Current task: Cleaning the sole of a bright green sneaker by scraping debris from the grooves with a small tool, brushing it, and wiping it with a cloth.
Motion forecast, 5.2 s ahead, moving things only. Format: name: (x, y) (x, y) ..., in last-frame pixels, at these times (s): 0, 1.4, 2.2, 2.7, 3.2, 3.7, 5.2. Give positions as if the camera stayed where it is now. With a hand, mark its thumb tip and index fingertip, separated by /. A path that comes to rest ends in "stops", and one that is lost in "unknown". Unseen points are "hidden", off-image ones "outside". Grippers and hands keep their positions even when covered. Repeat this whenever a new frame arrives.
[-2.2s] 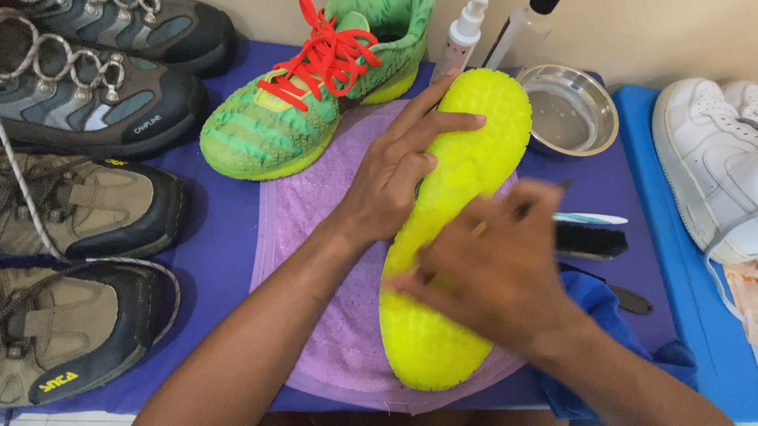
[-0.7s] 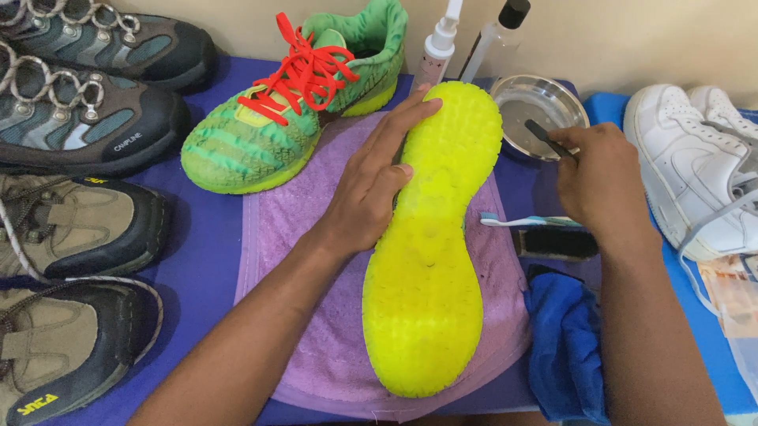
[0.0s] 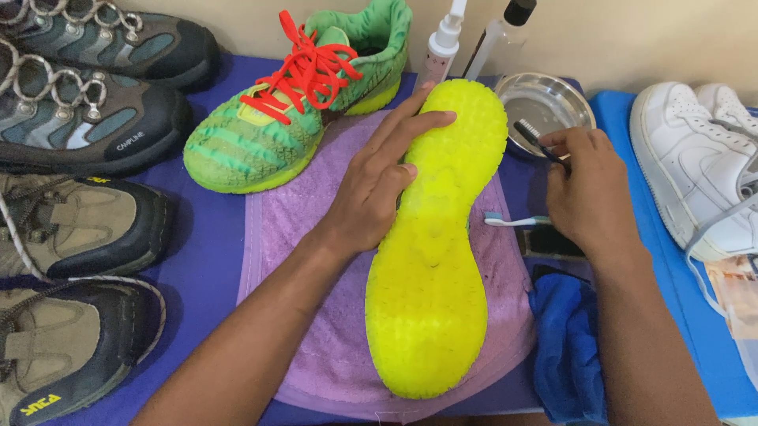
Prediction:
small thin black brush: (552, 153) (473, 205) (464, 238) (449, 246) (475, 268) (492, 266) (470, 327)
left hand: (408, 172)/(451, 118) (411, 174)/(451, 126) (412, 174)/(455, 130) (414, 172)/(460, 134) stops
right hand: (568, 175)/(545, 145) (421, 237)/(456, 214) (401, 288)/(431, 262) (380, 291)/(412, 277) (415, 307)/(444, 290) (434, 299)/(462, 292) (389, 359)/(423, 354)

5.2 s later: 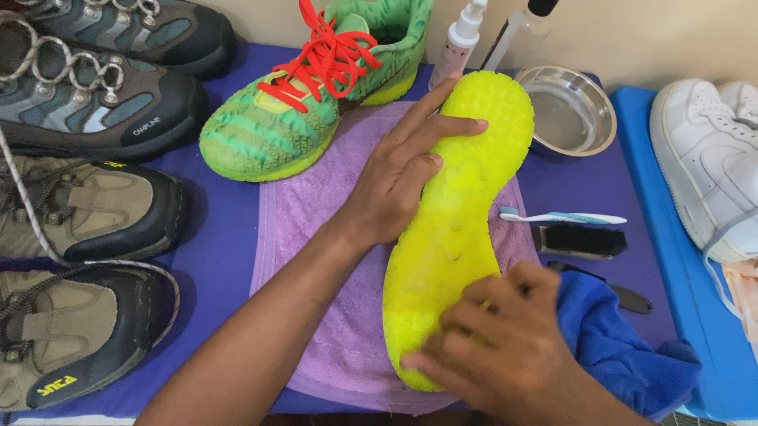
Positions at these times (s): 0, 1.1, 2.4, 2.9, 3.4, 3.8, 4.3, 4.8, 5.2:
small thin black brush: (486, 322) (482, 317) (514, 333) (548, 337) (532, 323) (506, 315) (541, 275) (511, 251) (517, 237)
right hand: (403, 351)/(437, 348) (408, 341)/(460, 349) (443, 368)/(473, 363) (474, 369)/(506, 369) (464, 355)/(489, 340) (448, 335)/(479, 324) (475, 302)/(504, 296) (455, 269)/(483, 262) (468, 238)/(494, 236)

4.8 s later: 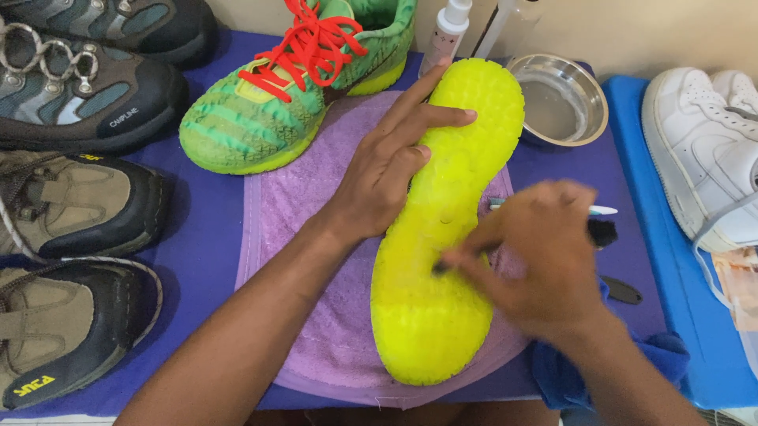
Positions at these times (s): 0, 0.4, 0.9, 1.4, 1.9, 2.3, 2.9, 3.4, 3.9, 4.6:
small thin black brush: (497, 240) (504, 226) (516, 211) (533, 204) (535, 176) (530, 154) (517, 142) (526, 157) (505, 140) (527, 97)
left hand: (419, 152)/(470, 117) (419, 152)/(469, 117) (420, 154)/(470, 116) (417, 154)/(469, 116) (426, 159)/(467, 114) (424, 166)/(449, 76) (423, 162)/(457, 81) (425, 160)/(466, 109) (417, 155)/(467, 110) (437, 165)/(429, 52)
right hand: (441, 259)/(470, 251) (454, 227)/(481, 225) (458, 239)/(493, 224) (471, 231)/(504, 218) (473, 196)/(499, 193) (467, 157)/(509, 155) (455, 156)/(496, 147) (459, 167)/(493, 163) (449, 133)/(480, 145) (469, 92)/(497, 99)

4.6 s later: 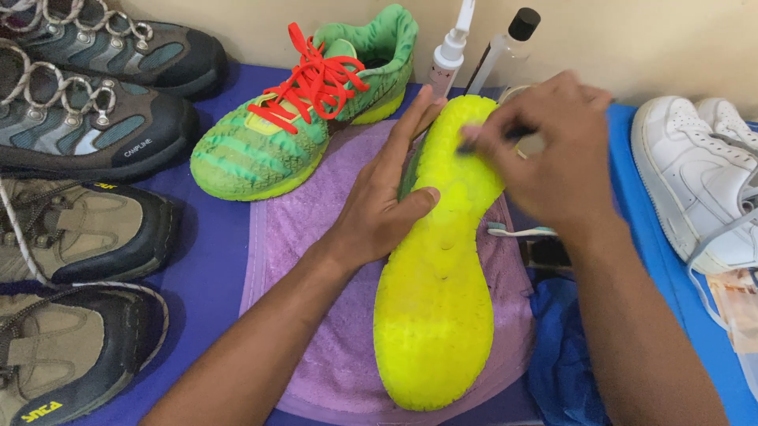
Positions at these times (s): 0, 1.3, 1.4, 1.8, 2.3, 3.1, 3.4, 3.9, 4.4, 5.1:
green sneaker with neon yellow sole: (442, 251) (436, 251) (433, 252) (426, 251) (395, 245) (394, 248) stops
small thin black brush: (518, 131) (504, 116) (494, 132) (505, 120) (494, 132) (490, 161) (483, 165) (491, 165) (476, 176) (497, 167)
left hand: (435, 196)/(426, 92) (418, 195)/(440, 108) (411, 196)/(433, 99) (415, 166)/(432, 87) (358, 147)/(384, 77) (387, 121)/(387, 79) (391, 122)/(389, 79) (392, 122)/(389, 79) (393, 123)/(391, 79) (395, 125)/(394, 85)
right hand: (463, 127)/(490, 133) (452, 110)/(475, 121) (441, 128)/(467, 133) (451, 124)/(478, 125) (452, 126)/(475, 137) (427, 175)/(460, 173) (423, 177)/(455, 176) (424, 175)/(457, 174) (413, 187)/(449, 184) (422, 187)/(467, 177)

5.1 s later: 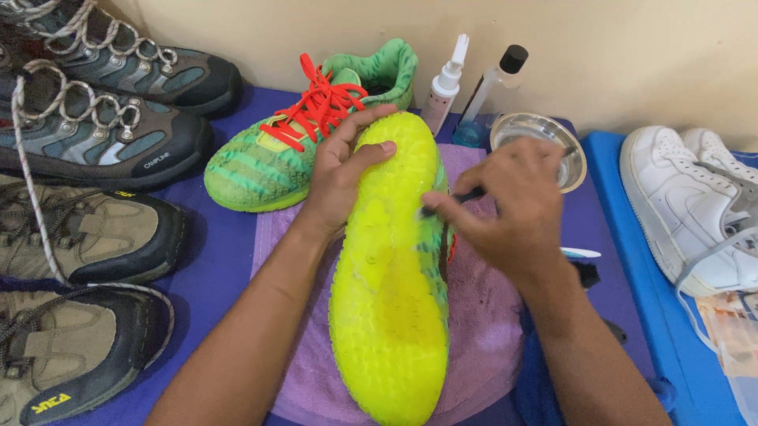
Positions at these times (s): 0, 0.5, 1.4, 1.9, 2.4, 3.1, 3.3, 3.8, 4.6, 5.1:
green sneaker with neon yellow sole: (392, 265) (398, 265) (400, 269) (402, 270) (398, 270) (416, 273) (414, 273) (419, 273) (424, 273) (423, 266)
small thin black brush: (487, 187) (487, 178) (502, 163) (508, 161) (463, 222) (496, 314) (541, 280) (512, 302) stops
blue cloth: (540, 379) (540, 379) (540, 379) (540, 379) (540, 379) (540, 379) (540, 379) (540, 379) (380, 303) (367, 326)
left hand: (393, 146)/(394, 110) (402, 149)/(402, 110) (411, 151)/(410, 111) (411, 152)/(410, 111) (412, 151)/(410, 114) (419, 157)/(428, 121) (415, 156)/(430, 118) (402, 162)/(424, 109) (411, 165)/(434, 120) (409, 167)/(430, 122)
right hand: (417, 203)/(459, 196) (455, 165)/(473, 177) (463, 142)/(477, 162) (465, 133)/(482, 157) (396, 266)/(435, 256) (432, 352)/(469, 345) (517, 265)/(510, 283) (556, 317)/(570, 317) (468, 359)/(495, 279) (362, 377)/(377, 309)

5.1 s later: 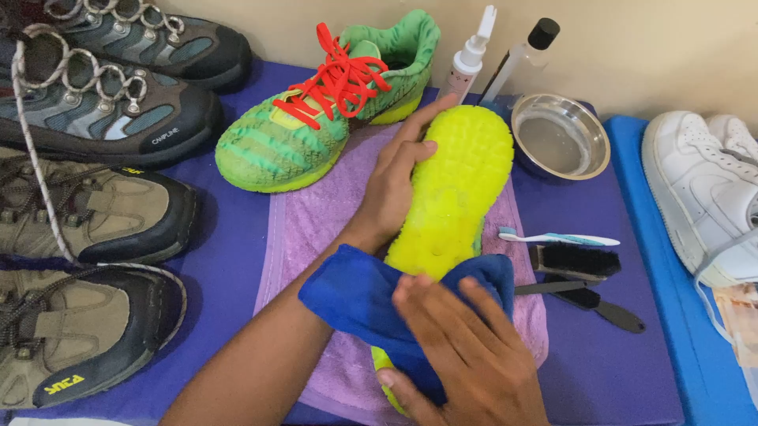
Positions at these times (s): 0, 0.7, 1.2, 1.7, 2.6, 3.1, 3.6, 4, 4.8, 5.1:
green sneaker with neon yellow sole: (441, 251) (441, 258) (431, 259) (435, 258) (423, 257) (426, 254) (419, 254) (419, 257) (413, 256) (410, 255)
blue cloth: (403, 314) (615, 224) (452, 241) (431, 294) (409, 257) (443, 360) (453, 315) (497, 378) (586, 365) (580, 372)
left hand: (430, 147)/(453, 99) (429, 142)/(457, 96) (398, 125)/(436, 106) (384, 114)/(445, 104) (422, 140)/(429, 102) (426, 141)/(435, 102) (413, 142)/(431, 97) (407, 134)/(426, 96) (431, 136)/(423, 88) (438, 157)/(406, 88)
right hand: (380, 362)/(397, 295) (682, 236)/(646, 278) (417, 207)/(407, 150) (398, 325)/(383, 334) (413, 304)/(384, 285) (414, 422)/(403, 393) (408, 382)/(435, 378) (475, 389)/(480, 387) (567, 378)/(533, 374) (524, 356)/(518, 312)

